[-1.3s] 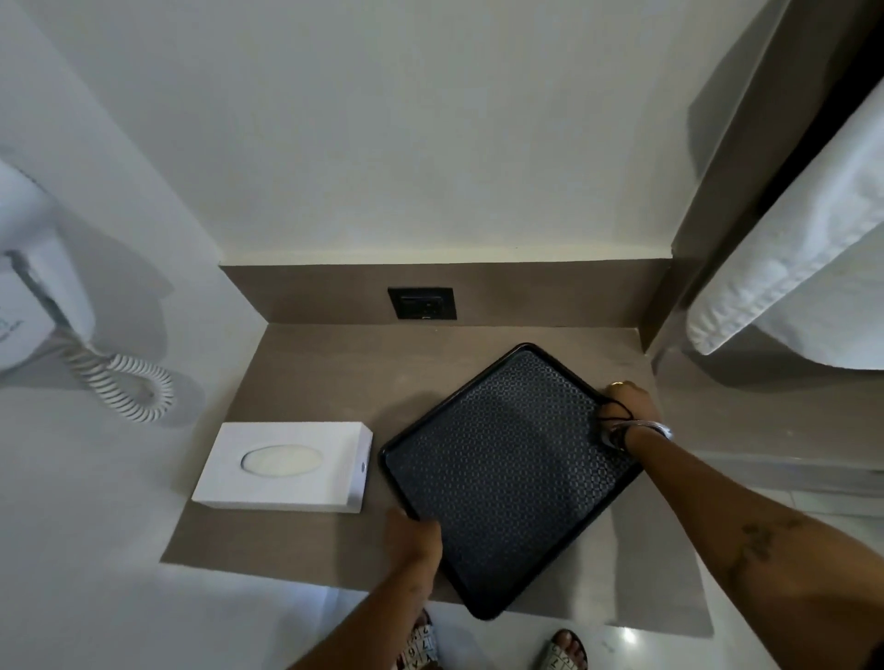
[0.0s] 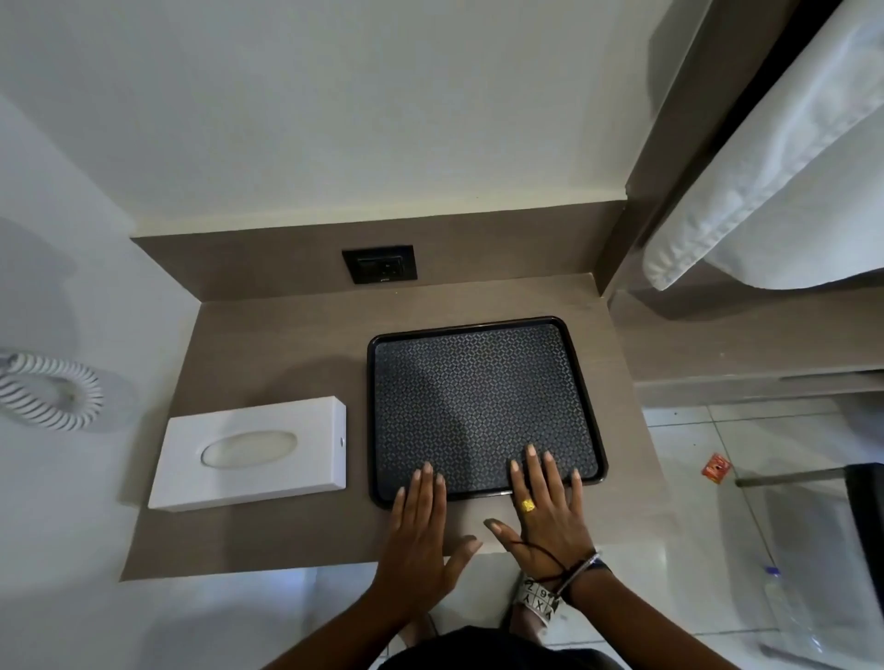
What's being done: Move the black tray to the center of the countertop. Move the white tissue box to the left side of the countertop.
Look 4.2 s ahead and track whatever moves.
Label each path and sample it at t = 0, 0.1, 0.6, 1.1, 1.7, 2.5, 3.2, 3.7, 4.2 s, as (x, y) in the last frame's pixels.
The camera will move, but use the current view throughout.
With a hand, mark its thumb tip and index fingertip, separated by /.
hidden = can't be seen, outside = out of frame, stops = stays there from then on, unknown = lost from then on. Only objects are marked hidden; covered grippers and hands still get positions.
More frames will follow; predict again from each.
black tray: (482, 409) (483, 405) (477, 353) stops
white tissue box: (250, 452) (250, 452) (250, 452) (250, 452) (250, 452) (212, 388) (202, 393) (189, 364) (190, 347)
left hand: (477, 542)/(441, 482) (476, 539)/(439, 480) (466, 461)/(434, 419) (462, 455)/(436, 410) (276, 495)/(269, 385) (259, 389)/(171, 368) (276, 424)/(217, 378) (263, 400)/(214, 356) (255, 381)/(210, 342)
right hand: (490, 523)/(516, 471) (487, 522)/(513, 469) (479, 455)/(505, 411) (477, 440)/(503, 391) (376, 513)/(384, 456) stops

